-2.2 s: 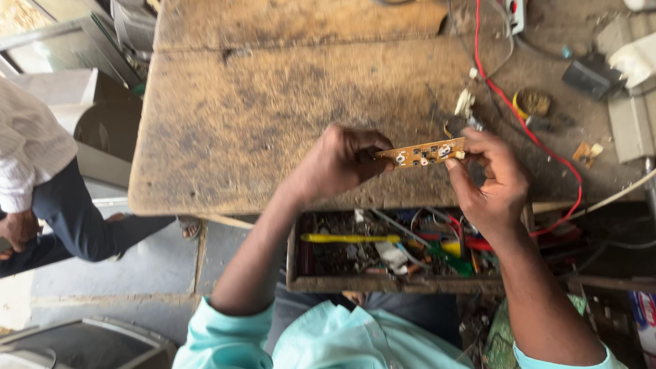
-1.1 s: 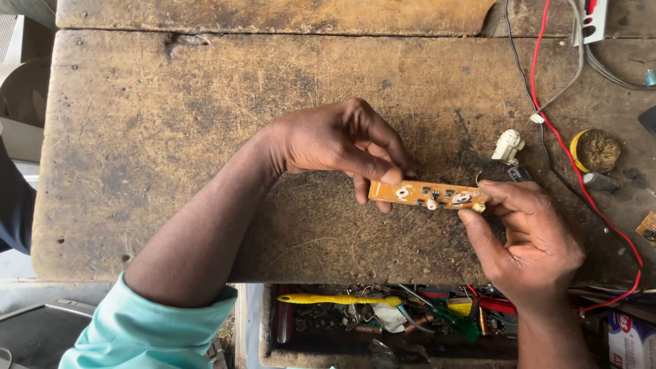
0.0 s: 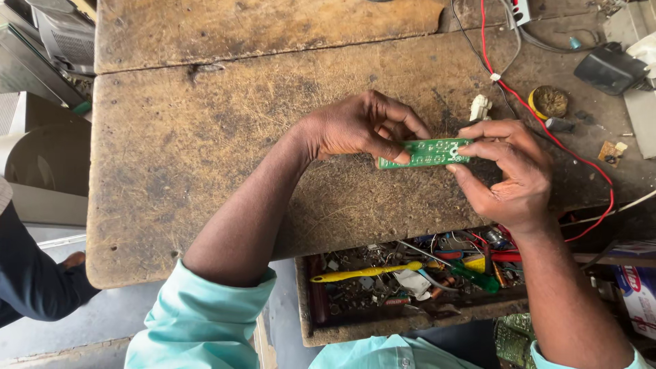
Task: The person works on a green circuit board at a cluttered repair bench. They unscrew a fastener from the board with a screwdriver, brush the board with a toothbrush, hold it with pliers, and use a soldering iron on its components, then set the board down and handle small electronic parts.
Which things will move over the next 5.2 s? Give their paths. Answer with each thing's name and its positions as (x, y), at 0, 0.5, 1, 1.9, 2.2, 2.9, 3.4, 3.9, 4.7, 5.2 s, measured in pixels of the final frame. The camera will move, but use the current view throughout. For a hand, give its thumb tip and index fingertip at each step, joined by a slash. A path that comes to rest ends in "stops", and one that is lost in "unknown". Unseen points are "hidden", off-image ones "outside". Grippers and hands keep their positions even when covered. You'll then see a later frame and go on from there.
narrow green circuit board with brown underside: (424, 153) (421, 168) (421, 167) (423, 173) (418, 167) (422, 179) (414, 188) (412, 204) (414, 208) (409, 209)
left hand: (406, 163)/(425, 143) (410, 172)/(422, 158) (415, 168)/(432, 152) (418, 169)/(433, 159) (416, 156)/(426, 156) (407, 178)/(430, 157) (391, 183)/(424, 160) (398, 184)/(425, 157) (393, 178)/(415, 147) (387, 175)/(408, 141)
right hand: (451, 165)/(464, 148) (450, 164)/(459, 159) (449, 167)/(457, 152) (446, 190)/(450, 170) (454, 167)/(454, 162) (553, 184)/(566, 166) (612, 230)/(626, 220) (521, 178)/(530, 164) (622, 163)/(631, 153) (549, 204)/(553, 192)

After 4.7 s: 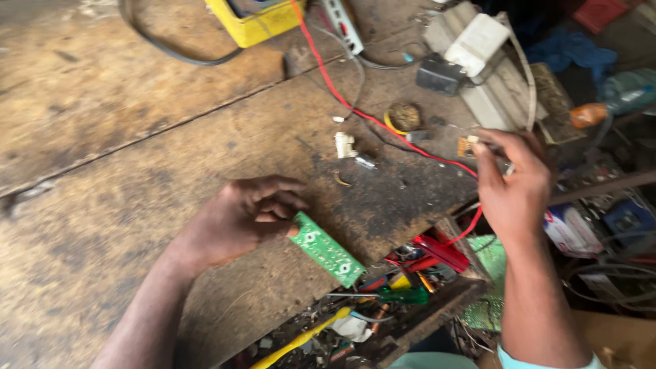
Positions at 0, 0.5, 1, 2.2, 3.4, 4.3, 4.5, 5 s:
narrow green circuit board with brown underside: (326, 250) (322, 252) (328, 247) (331, 248) (369, 260) (378, 266) (378, 267) (378, 272)
small black cylindrical capacitor: (366, 162) (366, 162) (367, 161) (404, 155) stops
left hand: (295, 228)/(307, 189) (289, 227)/(299, 185) (300, 229)/(308, 187) (314, 208)/(322, 182) (355, 231)/(361, 205) (350, 249)/(357, 240) (353, 256)/(358, 246) (355, 273)/(359, 252)
right hand: (481, 146)/(484, 137) (441, 200)/(438, 190) (368, 178)/(376, 152) (380, 181)/(374, 181) (387, 274)/(389, 270) (406, 276)/(408, 273) (403, 268)/(405, 264) (391, 259)/(389, 251)

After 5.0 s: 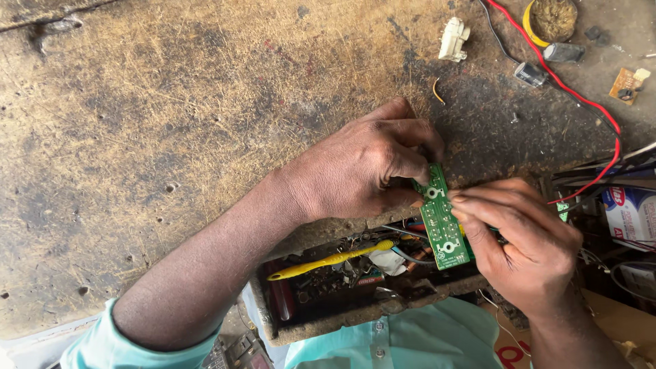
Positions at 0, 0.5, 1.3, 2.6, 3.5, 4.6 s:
left hand: (412, 210)/(426, 188) (410, 214)/(434, 184) (408, 203)/(439, 173) (413, 198)/(429, 179) (415, 197)/(422, 178) (411, 196)/(429, 175)
right hand: (459, 205)/(463, 197) (463, 234)/(464, 224) (464, 225)/(468, 214) (451, 193)/(439, 179) (435, 190)/(438, 182) (435, 197)/(442, 187)

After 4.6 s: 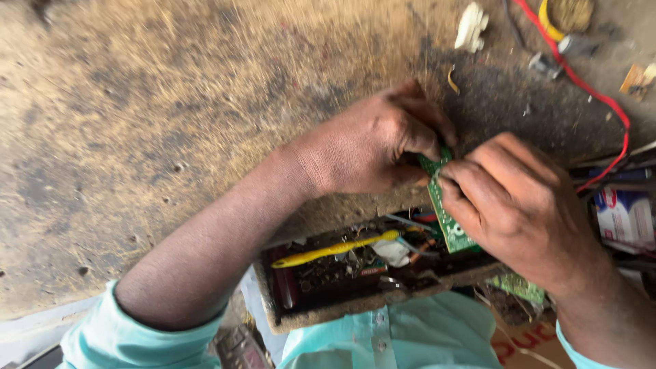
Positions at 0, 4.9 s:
green-handled screwdriver: (433, 230) (595, 204)
right hand: (445, 185)/(453, 175) outside

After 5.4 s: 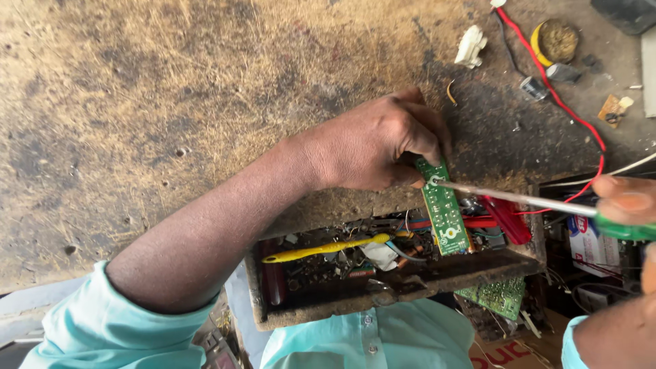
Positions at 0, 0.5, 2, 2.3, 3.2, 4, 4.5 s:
green-handled screwdriver: (574, 208) hidden (548, 232) (566, 233) (570, 201) (557, 232) (565, 256)

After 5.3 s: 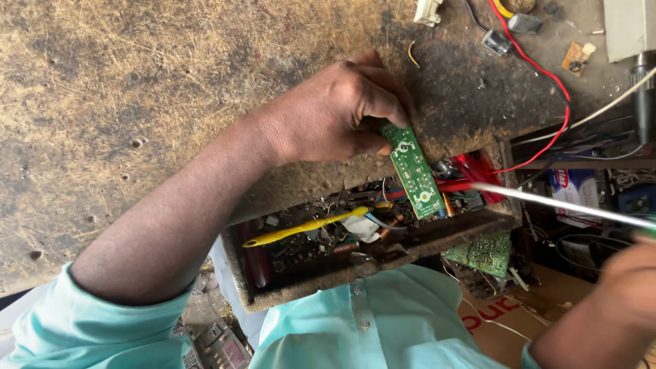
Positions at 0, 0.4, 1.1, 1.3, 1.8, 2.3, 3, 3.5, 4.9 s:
narrow green circuit board with brown underside: (412, 172) (411, 165) (410, 167) (410, 168) (410, 169) (410, 169) (413, 168) (417, 168) (371, 135)
green-handled screwdriver: (600, 213) (453, 189) (440, 181) (439, 187) (443, 182) (465, 187) (573, 199) (572, 217) (435, 178)
left hand: (385, 154)/(405, 133) (381, 151)/(403, 124) (379, 153)/(408, 124) (381, 155)/(409, 124) (381, 156)/(415, 119) (379, 155)/(415, 117) (383, 158)/(417, 119) (388, 156)/(417, 116) (324, 216)/(322, 192)
right hand: outside (449, 206)/(468, 194) (435, 198)/(455, 163) (446, 196)/(463, 167) (440, 201)/(455, 170) (459, 200)/(479, 175) (624, 240)/(603, 208) (611, 242)/(614, 233) (448, 185)/(468, 179)

